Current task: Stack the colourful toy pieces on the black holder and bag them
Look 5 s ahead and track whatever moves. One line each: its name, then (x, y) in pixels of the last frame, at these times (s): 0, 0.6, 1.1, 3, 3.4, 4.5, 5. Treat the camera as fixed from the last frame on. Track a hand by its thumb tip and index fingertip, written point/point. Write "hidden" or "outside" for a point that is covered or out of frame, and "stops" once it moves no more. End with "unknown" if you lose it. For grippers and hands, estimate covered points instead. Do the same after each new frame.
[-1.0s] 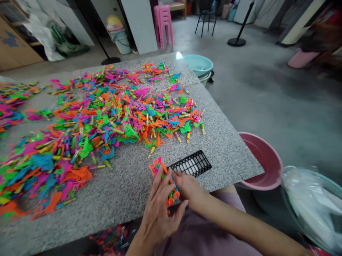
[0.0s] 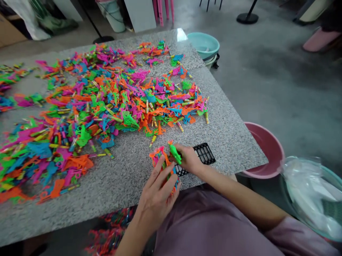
green toy gun: (175, 153) (170, 160) (167, 154) hidden hidden hidden hidden
green toy gun: (202, 112) (202, 112) (202, 112) (173, 164) hidden hidden hidden
orange toy gun: hidden hidden hidden (191, 121) (190, 119) (179, 159) hidden
left hand: (175, 184)/(180, 178) (176, 183)/(181, 180) (174, 177)/(179, 174) (176, 178)/(178, 164) (173, 177)/(178, 169) (180, 186)/(187, 179) (190, 186)/(191, 171)
right hand: (173, 158)/(172, 158) (171, 158)/(170, 159) (168, 156)/(165, 154) (179, 173)/(174, 166) (193, 116)/(188, 117) (177, 158)/(174, 155) (192, 116)/(188, 114)

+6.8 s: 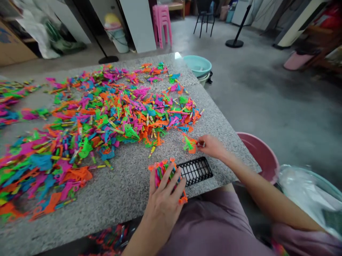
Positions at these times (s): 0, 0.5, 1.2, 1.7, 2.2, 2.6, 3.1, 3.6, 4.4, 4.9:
stack of colourful toy guns: (167, 178) (167, 177) (168, 176) (167, 175) (162, 176) (163, 174) stops
green and orange toy gun: (189, 144) (199, 170) (181, 166) (180, 170) hidden hidden hidden hidden hidden hidden
blue and orange toy gun: hidden (188, 129) (188, 129) (185, 127) (187, 147) (202, 168) (188, 174) (196, 169) (181, 180) hidden
left hand: (183, 196)/(188, 182) (183, 193)/(187, 183) (183, 192)/(188, 179) (183, 190)/(187, 176) (177, 191)/(182, 179) (179, 190)/(181, 177) (178, 188)/(181, 174) (177, 187)/(180, 172) (181, 185)/(183, 168) (181, 188)/(181, 175)
right hand: (199, 148)/(200, 149) (195, 169)/(193, 170) (180, 168)/(175, 165) (187, 136)/(186, 130) (201, 142)/(198, 146) (193, 183)/(192, 179) (184, 182)/(184, 182) (184, 181)/(184, 180) (185, 184)/(179, 182) (188, 139)/(183, 136)

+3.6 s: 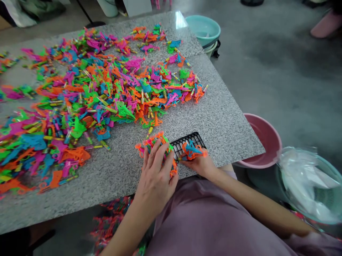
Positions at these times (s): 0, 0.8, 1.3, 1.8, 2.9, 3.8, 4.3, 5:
stack of colourful toy guns: (157, 151) (157, 154) (156, 154) (155, 159) (154, 154) stops
blue and orange toy gun: (193, 150) (178, 161) hidden hidden hidden hidden hidden hidden
pink toy gun: hidden hidden (183, 107) (182, 124) (169, 146) hidden hidden hidden
pink toy gun: hidden hidden hidden hidden hidden (205, 118) (190, 152) (177, 157)
left hand: (173, 168)/(177, 153) (177, 166)/(180, 149) (178, 168)/(177, 156) (173, 174)/(178, 162) (175, 168)/(177, 154) (177, 163)/(179, 151) (178, 166)/(184, 151) (173, 165)/(176, 141)
right hand: (181, 162)/(181, 160) (182, 164)/(176, 162) (186, 119)/(181, 116) (193, 119)/(190, 123) (170, 149)/(166, 143) (204, 117)/(206, 116) (181, 161)/(181, 158) (181, 162)/(177, 160)

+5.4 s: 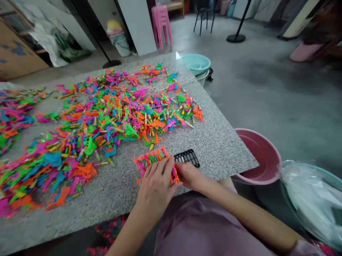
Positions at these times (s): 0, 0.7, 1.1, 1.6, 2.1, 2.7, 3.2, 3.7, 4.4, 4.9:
pink toy gun: hidden (189, 157) (181, 154) (172, 160) hidden hidden hidden hidden hidden hidden
green toy gun: hidden (187, 114) (187, 114) (187, 114) (200, 133) (188, 172) (178, 168) hidden hidden hidden
orange toy gun: (197, 113) (197, 113) (197, 113) (197, 113) (197, 113) (197, 113) (197, 113) (198, 110) (205, 132) (194, 148)
left hand: (176, 179)/(175, 158) (172, 178)/(177, 164) (173, 178)/(177, 164) (170, 177)/(179, 162) (174, 176)/(182, 166) (174, 176)/(179, 162) (175, 175)/(176, 156) (179, 177)/(181, 162) (177, 175)/(181, 165) (178, 175)/(180, 165)
right hand: (179, 178)/(174, 172) (192, 153)/(192, 150) (175, 157)/(174, 157) (179, 140)/(179, 133) (198, 144)/(199, 145) (181, 175)/(181, 174) (180, 173)/(177, 174) (202, 110)/(204, 107) (202, 141)/(201, 141) (184, 162)/(186, 161)

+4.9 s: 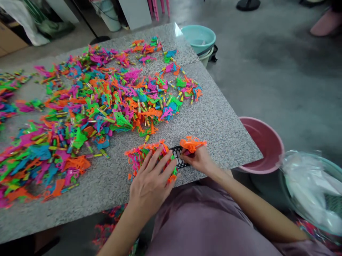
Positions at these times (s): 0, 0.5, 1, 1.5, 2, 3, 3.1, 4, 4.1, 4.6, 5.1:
orange toy gun: (192, 145) (181, 147) (170, 149) (168, 148) hidden hidden hidden hidden hidden hidden hidden
green and orange toy gun: hidden hidden hidden hidden (187, 120) (178, 162) (177, 164) hidden hidden hidden hidden
blue and orange toy gun: hidden hidden hidden hidden (198, 96) (198, 96) (198, 96) (189, 117) (190, 118) (200, 136) (179, 148)

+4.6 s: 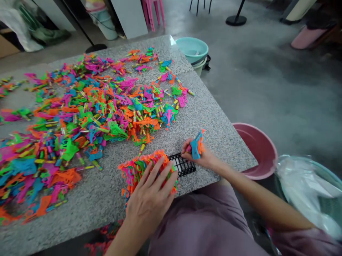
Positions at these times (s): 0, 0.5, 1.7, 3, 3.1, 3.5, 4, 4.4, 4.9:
blue and orange toy gun: (197, 145) (176, 158) hidden hidden hidden hidden hidden hidden hidden
pink and blue toy gun: (168, 116) (168, 116) (182, 140) (191, 163) (193, 163) (179, 168) hidden hidden hidden
green and blue toy gun: hidden hidden (171, 112) (171, 112) (171, 112) (171, 112) (171, 112) (171, 112) (183, 125)
left hand: (173, 185)/(179, 172) (174, 185)/(178, 172) (175, 184)/(179, 171) (175, 182)/(177, 161) (175, 182)/(177, 161) (174, 181)/(177, 159) (180, 183)/(184, 165) (174, 185)/(179, 169) (175, 181)/(179, 169)
right hand: (185, 153)/(183, 148) (175, 157)/(171, 156) (185, 141)/(181, 141) (182, 172)/(183, 170) (182, 172)/(183, 170) (185, 175)/(179, 171) (184, 150)/(178, 145) (182, 119)/(178, 119) (192, 135)/(189, 135)

